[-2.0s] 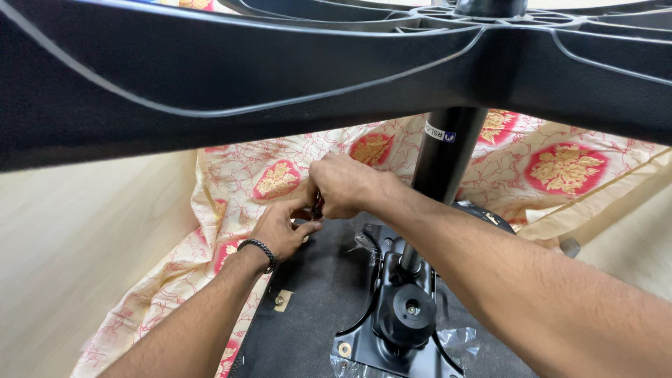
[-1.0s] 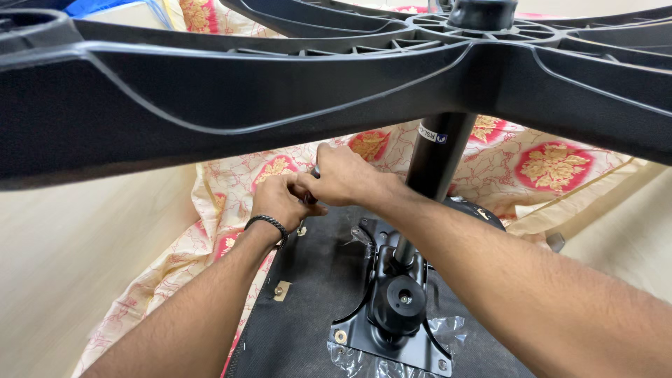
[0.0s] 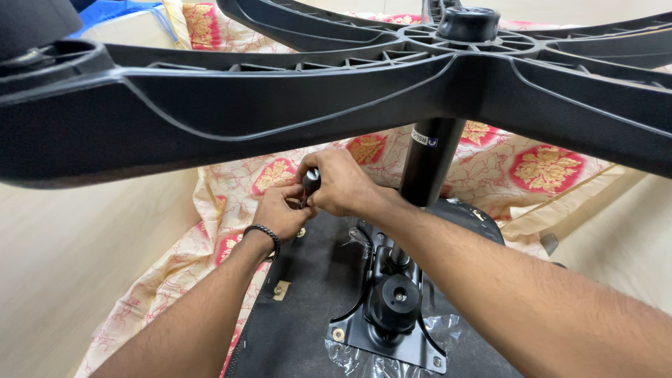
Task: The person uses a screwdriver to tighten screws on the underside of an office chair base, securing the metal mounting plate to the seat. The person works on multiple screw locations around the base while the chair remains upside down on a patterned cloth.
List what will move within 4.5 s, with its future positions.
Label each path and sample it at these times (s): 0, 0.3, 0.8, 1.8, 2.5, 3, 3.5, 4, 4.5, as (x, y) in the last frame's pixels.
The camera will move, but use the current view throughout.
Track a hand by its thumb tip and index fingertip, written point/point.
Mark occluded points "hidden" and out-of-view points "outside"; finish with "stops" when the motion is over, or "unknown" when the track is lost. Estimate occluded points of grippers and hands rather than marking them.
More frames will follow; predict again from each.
left hand: (318, 211)/(315, 198) (320, 208)/(305, 200) (314, 206)/(296, 195) (315, 203)/(311, 189) (315, 196)/(296, 196) (318, 207)/(302, 198) (317, 200)/(305, 193) (324, 205)/(304, 187) (323, 203)/(301, 195)
right hand: (312, 200)/(302, 181) (298, 187)/(319, 177) (301, 190)/(313, 174) (314, 189)/(305, 168) (302, 185)/(314, 168) (299, 179)/(313, 173) (308, 184)/(312, 167) (306, 182)/(309, 162) (311, 181)/(317, 168)

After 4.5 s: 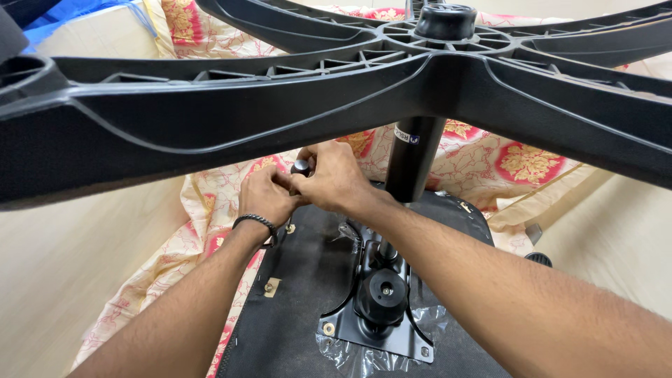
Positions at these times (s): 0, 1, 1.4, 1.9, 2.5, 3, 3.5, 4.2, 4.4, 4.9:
left hand: (311, 199)/(289, 193) (315, 202)/(300, 174) (316, 204)/(298, 192) stops
right hand: (298, 178)/(303, 164) (299, 178)/(305, 160) (297, 179)/(303, 166) (290, 177)/(297, 157) (293, 177)/(304, 161) (291, 178)/(299, 165) (296, 180)/(293, 158) (293, 177)/(296, 158) (291, 174)/(295, 153) (287, 179)/(301, 161)

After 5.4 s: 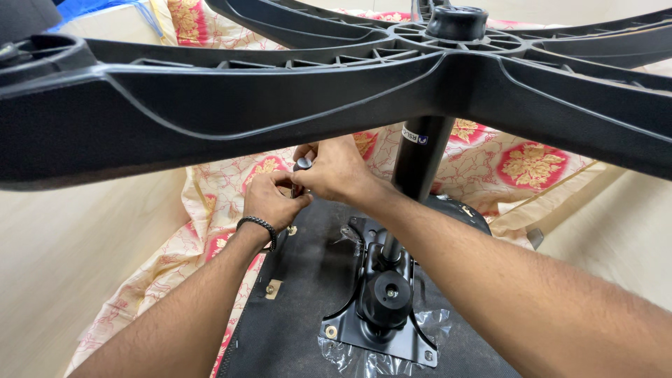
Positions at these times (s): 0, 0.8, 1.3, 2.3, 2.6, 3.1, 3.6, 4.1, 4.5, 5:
right hand: (290, 179)/(302, 160) (291, 179)/(296, 152) (295, 171)/(309, 156) (293, 179)/(298, 160) (292, 178)/(295, 163) (294, 186)/(288, 164) (287, 176)/(301, 161) (291, 178)/(306, 168) (291, 175)/(303, 167) (291, 183)/(291, 165)

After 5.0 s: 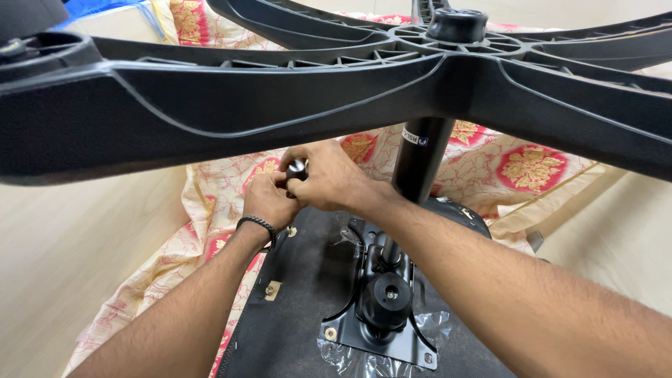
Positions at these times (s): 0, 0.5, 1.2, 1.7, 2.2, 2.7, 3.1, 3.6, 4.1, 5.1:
red and black screwdriver: (293, 187) (295, 188) (291, 184) (308, 191) (323, 203) (323, 219) (360, 226) (521, 277) outside outside
small metal screw: (292, 231) (292, 231) (291, 230) (293, 234) hidden hidden hidden hidden (572, 358) hidden
left hand: (308, 198)/(302, 194) (308, 197)/(302, 188) (307, 197)/(300, 193) (292, 236)/(291, 216) (291, 249)/(290, 245) (287, 259)/(293, 260) (340, 250)/(332, 256) (378, 254)/(362, 266) (574, 358)/(563, 345) outside/(607, 375)
right hand: (293, 185)/(292, 167) (293, 180)/(301, 156) (290, 184)/(291, 167) (305, 172)/(310, 160) (325, 187)/(331, 178) (323, 213)/(335, 201) (385, 208)/(396, 206) (611, 246)/(579, 252) (575, 326)/(587, 339) outside

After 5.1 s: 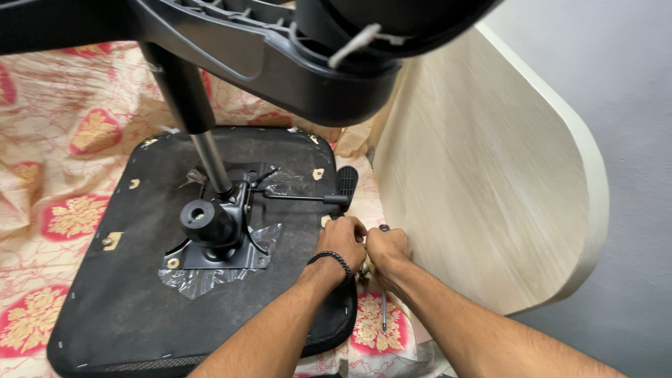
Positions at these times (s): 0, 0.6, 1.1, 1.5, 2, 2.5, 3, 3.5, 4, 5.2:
red and black screwdriver: (383, 278) (273, 200) (81, 188) (0, 169) (86, 160) (107, 135) (96, 121) (98, 120) (104, 119) (114, 124)
left hand: (358, 244)/(362, 234) (270, 211)/(277, 214) (160, 182)/(185, 182) (99, 199)/(113, 173) (118, 207)/(110, 176) (134, 189)/(128, 167) (140, 181)/(126, 159) (137, 175)/(124, 155) (119, 164)/(118, 144) (119, 135)/(120, 129)
right hand: (373, 235)/(377, 246) (262, 198)/(280, 195) (64, 189)/(72, 164) outside (75, 163)/(83, 144) (100, 131)/(110, 120) (86, 110)/(99, 106) (88, 108)/(104, 106) (88, 100)/(108, 93) (85, 103)/(117, 99)

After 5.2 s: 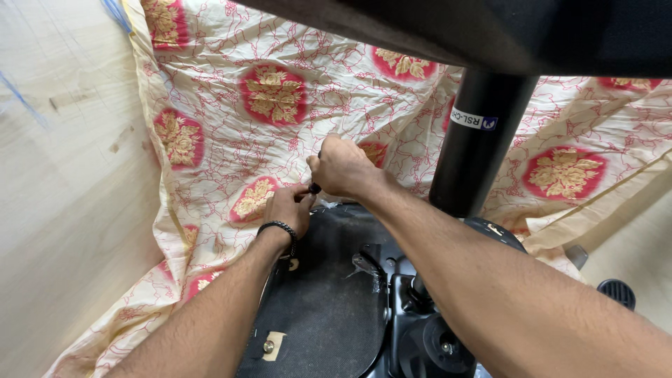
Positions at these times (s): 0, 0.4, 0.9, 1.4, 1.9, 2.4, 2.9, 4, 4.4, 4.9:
left hand: (313, 196)/(312, 190) (323, 189)/(320, 176) (324, 196)/(320, 173) (319, 183)/(314, 175) (323, 186)/(311, 176) (318, 188)/(319, 180) (325, 194)/(301, 189) (324, 188)/(310, 184) (321, 188)/(316, 179) (322, 187)/(319, 174)
right hand: (307, 158)/(332, 157) (314, 188)/(329, 162) (316, 182)/(330, 161) (309, 162)/(335, 153) (303, 158)/(331, 153) (315, 166)/(321, 155) (305, 175)/(328, 165) (302, 162)/(330, 146) (302, 164)/(320, 149) (312, 175)/(318, 161)

